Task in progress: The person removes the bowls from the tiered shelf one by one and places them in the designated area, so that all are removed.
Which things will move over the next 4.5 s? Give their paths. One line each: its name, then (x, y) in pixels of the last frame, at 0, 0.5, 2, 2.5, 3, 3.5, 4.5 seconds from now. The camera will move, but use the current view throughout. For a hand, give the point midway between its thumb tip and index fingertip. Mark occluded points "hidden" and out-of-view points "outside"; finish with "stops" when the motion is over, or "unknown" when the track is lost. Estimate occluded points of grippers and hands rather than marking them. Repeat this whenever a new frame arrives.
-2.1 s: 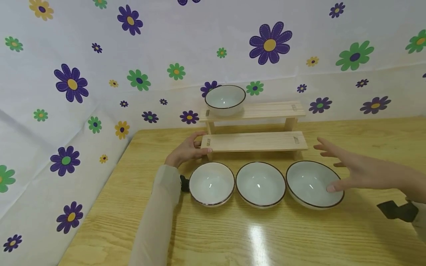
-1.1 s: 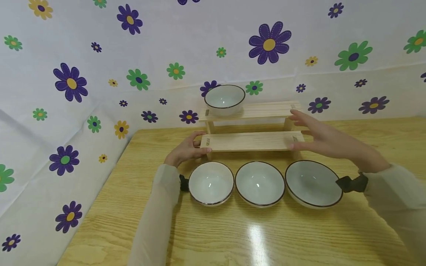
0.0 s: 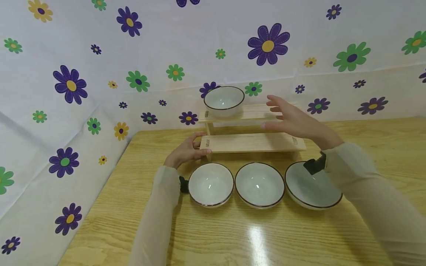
white bowl with brown rim: (224, 100) (224, 100) (224, 100) (223, 100) (225, 100) (241, 95) (279, 93)
right hand: (262, 110) (255, 107) (230, 102) (225, 103) (230, 101) (248, 97) (285, 94)

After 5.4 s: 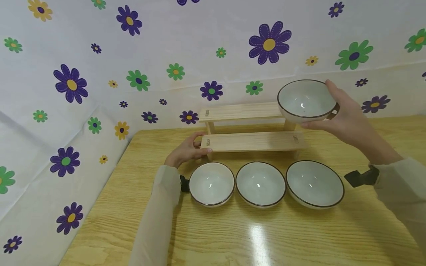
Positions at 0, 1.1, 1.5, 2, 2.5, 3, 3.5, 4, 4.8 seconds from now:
white bowl with brown rim: (307, 101) (330, 113) (341, 118) (348, 125) (351, 135) (357, 144) (361, 150) (364, 158) (371, 168)
right hand: (309, 102) (332, 115) (341, 120) (347, 127) (349, 137) (358, 145) (361, 150) (368, 158) (377, 169)

